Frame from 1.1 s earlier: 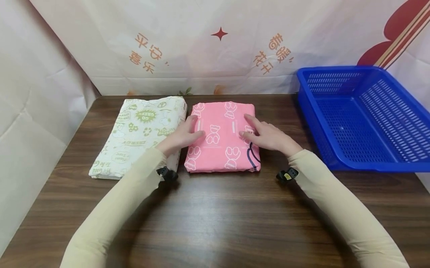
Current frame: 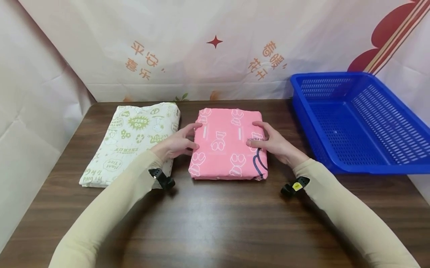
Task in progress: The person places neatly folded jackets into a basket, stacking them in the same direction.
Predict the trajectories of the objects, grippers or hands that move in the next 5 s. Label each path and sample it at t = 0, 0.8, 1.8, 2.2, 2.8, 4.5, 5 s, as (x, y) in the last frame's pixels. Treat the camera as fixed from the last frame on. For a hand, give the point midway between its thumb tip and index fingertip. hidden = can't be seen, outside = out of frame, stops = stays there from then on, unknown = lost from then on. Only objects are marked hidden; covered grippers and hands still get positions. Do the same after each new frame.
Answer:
pink folded jacket with bear print: (229, 144) (232, 141) (242, 127) (256, 117) (289, 100) (370, 106) (370, 117)
left hand: (208, 135) (209, 133) (216, 117) (229, 108) (261, 92) (338, 104) (339, 107)
right hand: (258, 131) (265, 133) (279, 117) (294, 108) (331, 93) unknown

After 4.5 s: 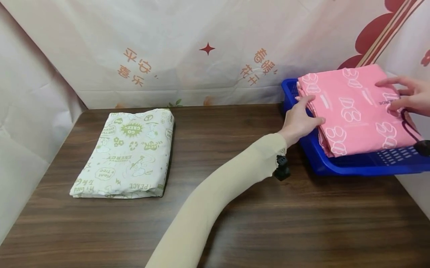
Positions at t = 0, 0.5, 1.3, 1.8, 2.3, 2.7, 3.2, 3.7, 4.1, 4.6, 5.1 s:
pink folded jacket with bear print: (356, 110) (356, 120) (340, 130) stops
left hand: (327, 107) (328, 110) (274, 109) (241, 117) (222, 120) (215, 119) (212, 122) (204, 119) (191, 119) (178, 125) (159, 125)

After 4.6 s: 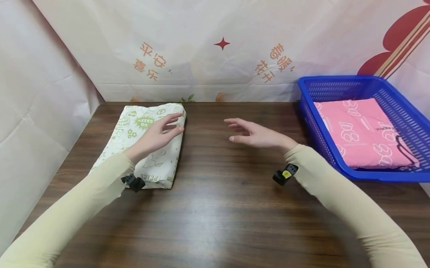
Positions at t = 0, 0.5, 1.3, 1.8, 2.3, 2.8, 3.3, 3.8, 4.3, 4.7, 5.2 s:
white folded jacket with green print: (142, 145) (142, 145) (142, 145) (142, 145) (146, 147) (154, 148) (164, 149) (169, 152) (173, 151) (182, 144) (196, 139)
left hand: (190, 120) (171, 120) (132, 136) (128, 141) (129, 150) (135, 147) (141, 145) (146, 148) (148, 145) (157, 139) (170, 135)
right hand: (235, 129) (218, 139) (190, 141) (177, 139) (178, 133) (186, 132) (195, 132) (195, 135) (201, 134) (213, 129) (228, 126)

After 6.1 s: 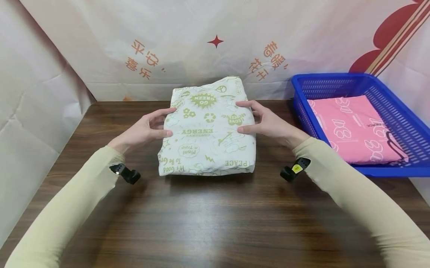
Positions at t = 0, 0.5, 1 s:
white folded jacket with green print: (208, 127) (224, 124) (246, 116)
left hand: (181, 121) (196, 115) (217, 105)
right hand: (244, 116) (261, 113) (285, 104)

